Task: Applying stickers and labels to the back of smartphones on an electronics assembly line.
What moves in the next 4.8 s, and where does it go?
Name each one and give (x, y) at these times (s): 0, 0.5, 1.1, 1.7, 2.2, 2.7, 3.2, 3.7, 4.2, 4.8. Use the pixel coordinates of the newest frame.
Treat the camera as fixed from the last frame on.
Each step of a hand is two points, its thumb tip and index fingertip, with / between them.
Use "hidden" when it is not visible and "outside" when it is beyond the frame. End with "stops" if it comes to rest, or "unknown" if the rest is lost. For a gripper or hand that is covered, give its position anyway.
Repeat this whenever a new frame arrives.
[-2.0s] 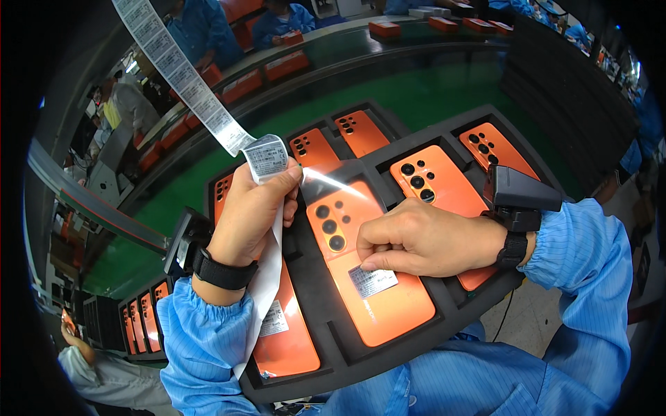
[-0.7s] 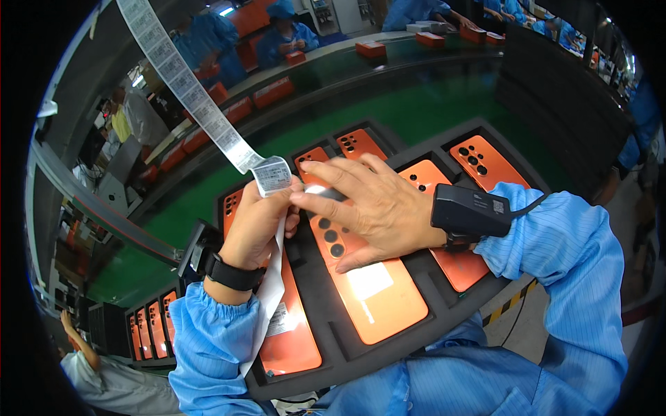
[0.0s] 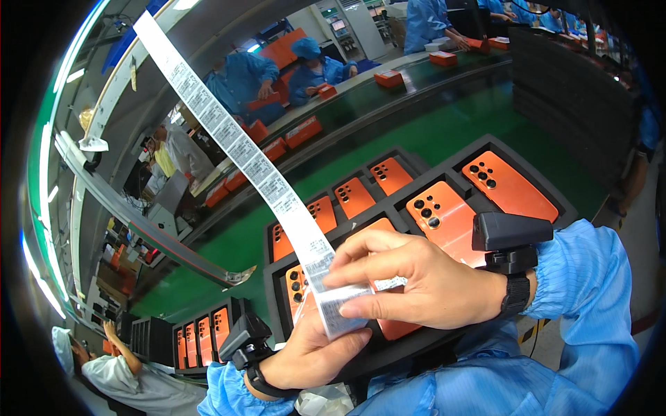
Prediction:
long white strip of barcode labels: (265, 179) (295, 163) (302, 178) (367, 192) (340, 217) (368, 96) (330, 171) (332, 148) (334, 152) (319, 154)
barcode label sticker: (343, 309) (365, 303) (366, 304) (493, 198) (495, 217) (466, 270) (457, 271) (458, 269) (461, 264) (460, 256)
clear protective film: hidden hidden hidden (487, 217) (471, 212) (429, 191) (432, 186) (433, 186) (437, 182) (429, 178)
left hand: (363, 338)/(374, 304) (347, 278)/(389, 261) (322, 233)/(369, 219) (469, 291)/(467, 273) (467, 291)/(470, 278) (402, 191)/(403, 193) (399, 170)/(396, 179) (401, 173)/(400, 180) (405, 165)/(402, 177) (400, 167)/(401, 176)
right hand: (351, 315)/(327, 280) (391, 314)/(373, 305) (428, 311)/(421, 305) (522, 198)/(521, 158) (509, 183)/(510, 170) (475, 232)/(473, 228) (456, 241)/(459, 237) (458, 240)/(461, 236) (462, 234)/(468, 230) (446, 239)/(413, 178)

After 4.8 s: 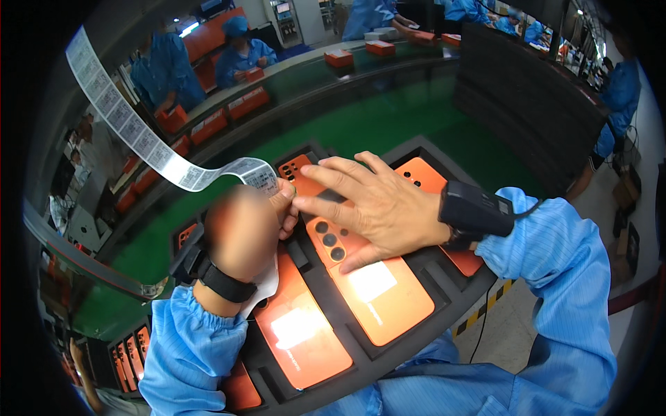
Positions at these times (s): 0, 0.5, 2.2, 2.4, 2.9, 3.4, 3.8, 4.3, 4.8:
long white strip of barcode labels: (187, 175) (135, 201) (206, 201) (238, 160) (278, 97) (216, 121) (337, 157) (333, 169) (370, 139)
barcode label sticker: (371, 281) (363, 300) stops
barcode label sticker: hidden hidden (443, 391) (442, 361) (428, 348) (650, 267) (611, 182) (572, 167) (575, 167)
clear protective film: (325, 203) (330, 330) hidden hidden hidden hidden hidden hidden hidden
clear protective film: hidden hidden hidden hidden hidden hidden (479, 227) (499, 213) (492, 213)
left hand: (288, 187)/(289, 197) (264, 302)/(298, 260) (367, 286)/(417, 261) (356, 263)/(408, 240) (363, 250)/(395, 217) (373, 140)/(383, 140) (489, 286)/(481, 276) (517, 281)/(519, 262) (476, 238)/(480, 226)
right hand: (348, 275)/(300, 206) (317, 293)/(293, 232) (429, 321)/(428, 318) (425, 301)/(421, 285) (422, 314)/(414, 300) (552, 249)/(569, 230) (575, 179)/(579, 160) (554, 173)/(555, 165) (550, 167)/(545, 159)

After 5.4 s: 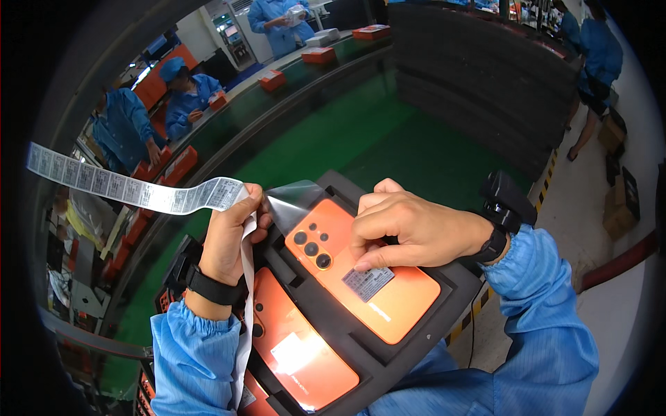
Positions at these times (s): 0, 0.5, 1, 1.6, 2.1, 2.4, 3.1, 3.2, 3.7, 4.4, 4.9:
long white strip of barcode labels: (177, 200) (176, 212) (175, 212) (179, 209) (183, 198) (129, 251) (111, 378) (111, 358) hidden (163, 356) (163, 356)
black foam tray of orange phones: (276, 359) (276, 359) (276, 359) (276, 359) (276, 359) (277, 339) (325, 279) (333, 274) (323, 263) (349, 272) (269, 322)
barcode label sticker: (368, 280) (367, 280) (368, 276) (381, 274) (358, 291) stops
clear protective film: (295, 202) (292, 200) (294, 196) (311, 196) (340, 290) hidden hidden hidden hidden hidden hidden
left hand: (257, 188)/(262, 195) (258, 187)/(262, 195) (260, 186)/(263, 192) (276, 183)/(278, 190) (258, 253)/(276, 255) unknown
right hand: (363, 269)/(367, 261) (360, 269)/(368, 263) (361, 265)/(368, 259) (376, 277)/(377, 237) (400, 236)/(372, 138) (392, 312)/(357, 267) (472, 184)/(455, 180) (469, 185)/(455, 184) (460, 177)/(450, 180) (468, 191)/(458, 192) (414, 246)/(403, 242)

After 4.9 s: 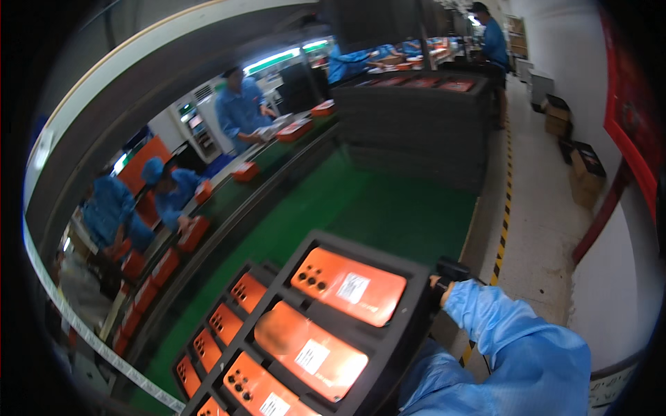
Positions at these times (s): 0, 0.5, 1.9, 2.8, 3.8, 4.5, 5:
long white strip of barcode labels: (88, 335) (88, 335) hidden hidden (127, 350) (168, 394) (156, 369)
black foam tray of orange phones: (291, 369) (346, 337) (411, 179) (408, 167) (396, 143) stops
left hand: outside (291, 353)/(298, 341) (377, 236)/(347, 224) (396, 241)/(364, 216) (304, 316)/(283, 295) unknown
right hand: (398, 278)/(389, 280) (458, 241)/(447, 241) (487, 237)/(486, 228) (472, 217)/(478, 205) (329, 263)/(320, 245) outside outside/(169, 415)

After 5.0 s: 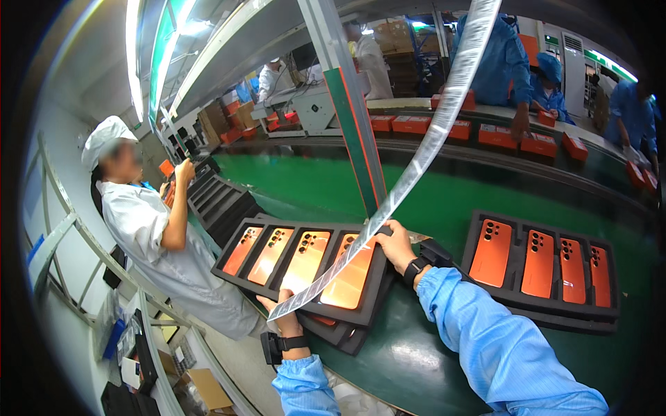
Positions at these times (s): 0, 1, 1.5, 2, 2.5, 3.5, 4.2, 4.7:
long white strip of barcode labels: (408, 182) (400, 172) (374, 160) (447, 235) (549, 291) (412, 211) (562, 226) (545, 193)
black foam tray of orange phones: (302, 262) (297, 269) (315, 260) (306, 276) (311, 306) (392, 330) (570, 230) (562, 236)
stack of black foam phone trays: (328, 328) (311, 327) (328, 327) (338, 328) (337, 356) (441, 344) (547, 283) (548, 288)
left hand: (285, 292)/(258, 291) (235, 276)/(227, 281) (231, 251)/(246, 247) (212, 316)/(212, 314) (215, 350)/(226, 343) (226, 374)/(241, 375) (436, 219)/(437, 222) (454, 247)/(449, 236)
right hand: (376, 235)/(380, 224) (384, 281)/(402, 261) (383, 317)/(400, 292) (410, 287)/(401, 274) (424, 286)/(413, 273) (484, 313)/(474, 260) (639, 260)/(633, 251) (629, 268)/(625, 262)

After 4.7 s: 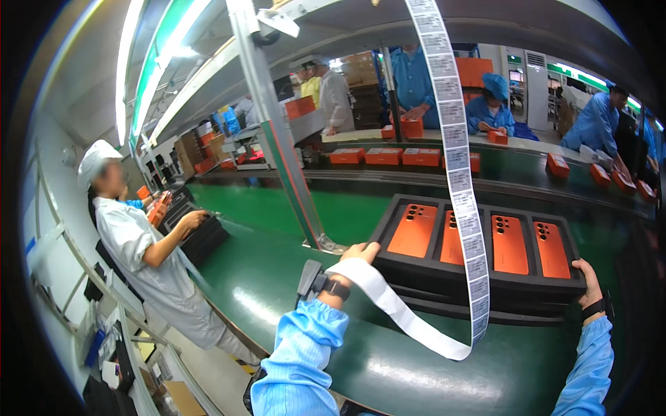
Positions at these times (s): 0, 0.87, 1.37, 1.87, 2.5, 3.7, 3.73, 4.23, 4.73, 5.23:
long white strip of barcode labels: (464, 203) (393, 309) (404, 324) (364, 282) (347, 319) (368, 308) (368, 308) (349, 300) (367, 273) (341, 286)
black foam tray of orange phones: (481, 239) (449, 367) (463, 368) stops
stack of black foam phone trays: (473, 288) (476, 267) stops
barcode label sticker: hidden hidden hidden hidden hidden (365, 381) (365, 382) (402, 372) (441, 353) (448, 345)
left hand: (376, 256)/(374, 249) (317, 367)/(316, 359) (336, 361)/(334, 354) (296, 404)/(296, 407) (286, 392)/(280, 372) (357, 371)/(374, 370) (357, 371)/(374, 370) (342, 353)/(355, 348) (366, 382)/(358, 373) (353, 381)/(357, 375)
right hand: (575, 261)/(570, 256) (556, 385)/(556, 354) (523, 373)/(528, 343) (406, 269)/(403, 273) (355, 325)/(356, 326) (379, 393)/(374, 379) (380, 393)/(374, 380) (415, 377)/(418, 368) (455, 354)/(455, 348) (461, 344)/(458, 340)

